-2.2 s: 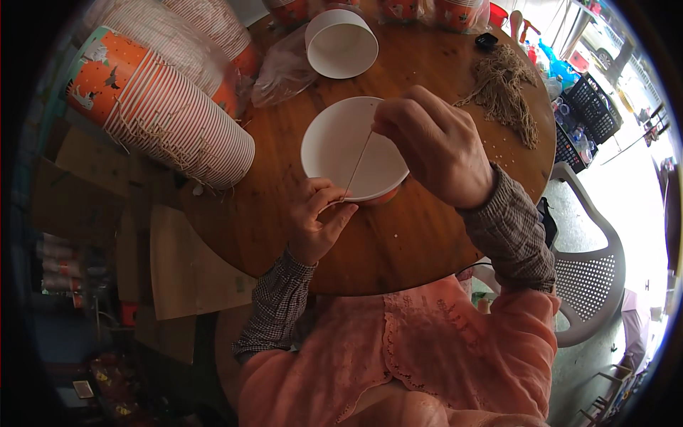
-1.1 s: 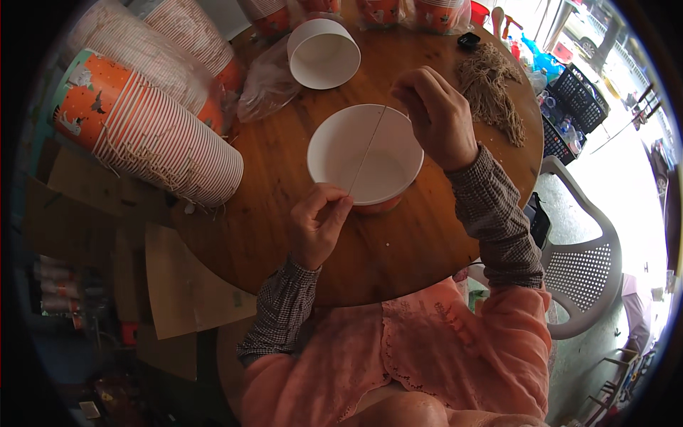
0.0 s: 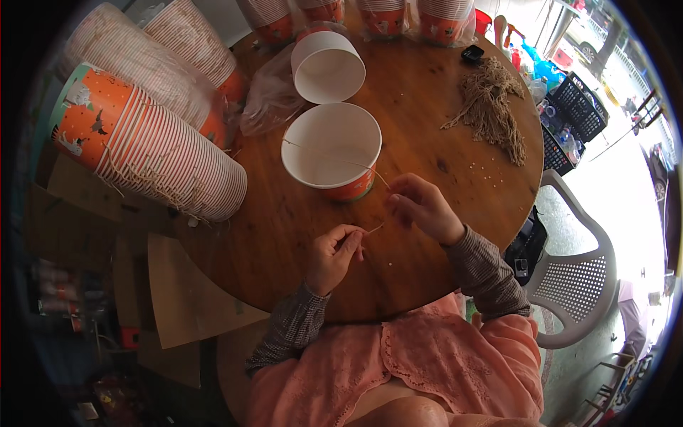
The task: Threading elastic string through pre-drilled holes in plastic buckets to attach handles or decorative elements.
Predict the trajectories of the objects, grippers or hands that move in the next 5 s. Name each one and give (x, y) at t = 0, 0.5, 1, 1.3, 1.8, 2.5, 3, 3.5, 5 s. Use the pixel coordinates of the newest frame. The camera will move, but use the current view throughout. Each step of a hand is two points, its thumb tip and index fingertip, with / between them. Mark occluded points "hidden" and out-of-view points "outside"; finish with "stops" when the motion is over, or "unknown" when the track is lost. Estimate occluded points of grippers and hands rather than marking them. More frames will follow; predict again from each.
orange paper bucket with white interior: (332, 151) (332, 151) (332, 151) (332, 151) (333, 146) (316, 147) (317, 146) (324, 146) (338, 145)
beige elastic string: (371, 172) (362, 167) (356, 162) (358, 162) (364, 114) (359, 125) (361, 126) (366, 127) (339, 147)
left hand: (360, 233)/(366, 234) (337, 197)/(347, 203) (348, 191)/(347, 202) (355, 195)/(349, 195) (358, 181)/(357, 164) (344, 181)/(342, 165) (344, 178)/(343, 163) (346, 184)/(350, 170) (344, 170)/(337, 162)
right hand: (397, 192)/(395, 188) (368, 213)/(367, 207) (365, 202)/(366, 198) (368, 198)/(368, 194) (413, 110)/(410, 108) (367, 179)/(367, 179) (363, 181)/(365, 179) (358, 183)/(361, 178) (354, 177)/(354, 171)

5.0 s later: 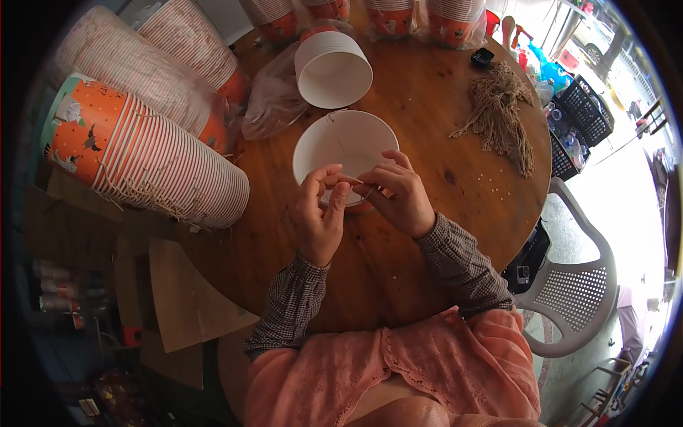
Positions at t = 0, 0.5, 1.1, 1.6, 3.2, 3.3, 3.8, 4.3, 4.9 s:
orange paper bucket with white interior: (346, 157) (343, 159) (355, 163) (365, 161) (378, 175) stops
beige elastic string: (347, 160) (355, 155) (359, 152) (365, 158) (383, 169) stops
left hand: (351, 185)/(344, 176) (360, 188)/(357, 186) (369, 202)/(369, 198) (372, 198)/(370, 194) (363, 199)/(370, 196) (362, 202)/(369, 198) (361, 224)/(369, 225) (363, 213)/(366, 205) (369, 211)/(357, 203)
right hand: (362, 192)/(362, 186) (367, 180)/(366, 172) (385, 164)/(374, 152) (395, 212)/(392, 197) (380, 207)/(374, 198) (379, 204)/(375, 198) (378, 209)/(375, 206) (377, 214)/(378, 208) (380, 213)/(385, 205)

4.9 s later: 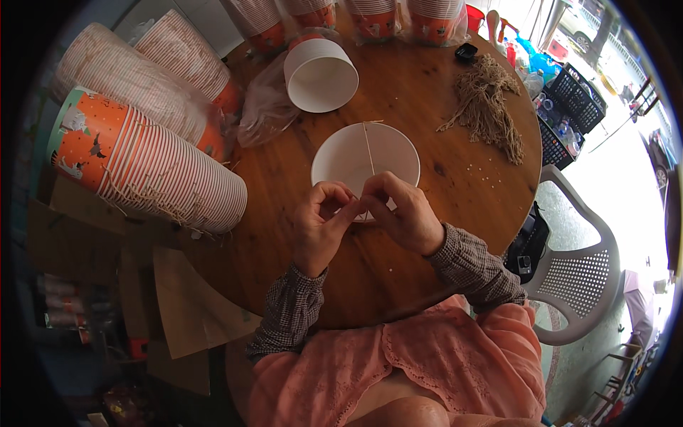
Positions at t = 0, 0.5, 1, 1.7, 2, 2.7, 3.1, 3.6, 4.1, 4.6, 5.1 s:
orange paper bucket with white interior: (365, 169) (365, 169) (365, 169) (365, 169) (365, 169) (365, 169) (365, 169) (365, 169) (365, 169) (371, 188) (365, 169)
beige elastic string: (371, 164) (375, 165) (370, 166) (378, 167) (378, 167) (377, 157) (372, 169) (374, 169) (359, 173) (363, 187) (390, 164)
left hand: (359, 203)/(347, 196) (358, 202)/(359, 194) (348, 200)/(357, 199) (354, 210)/(353, 206) (353, 219)/(352, 216) (366, 206)/(367, 196) (372, 200)/(372, 198) (364, 196)/(367, 196) (353, 198)/(357, 194) (352, 203)/(353, 204) (351, 211)/(351, 209)
right hand: (369, 203)/(373, 196) (371, 199)/(374, 193) (370, 203)/(366, 195) (377, 192)/(373, 185) (380, 187)/(379, 183) (374, 194)/(374, 180) (261, 402)/(217, 426) outside (378, 174)/(362, 163) (378, 179)/(379, 176) (407, 146)/(411, 148)

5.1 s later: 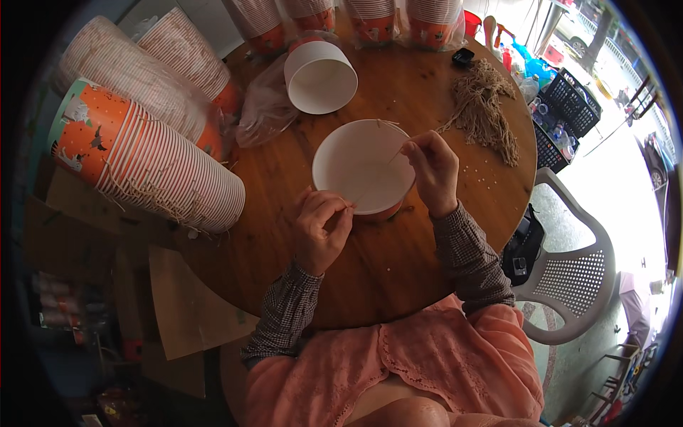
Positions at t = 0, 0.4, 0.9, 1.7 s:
beige elastic string: (388, 164) (399, 161) (359, 167) (359, 203)
left hand: (350, 210)/(350, 208) (346, 209)/(344, 206) (352, 208)/(349, 203) (356, 229)/(360, 217)
right hand: (406, 147)/(409, 149) (416, 149)/(420, 149) (407, 224)/(398, 210) (408, 203)/(401, 188)

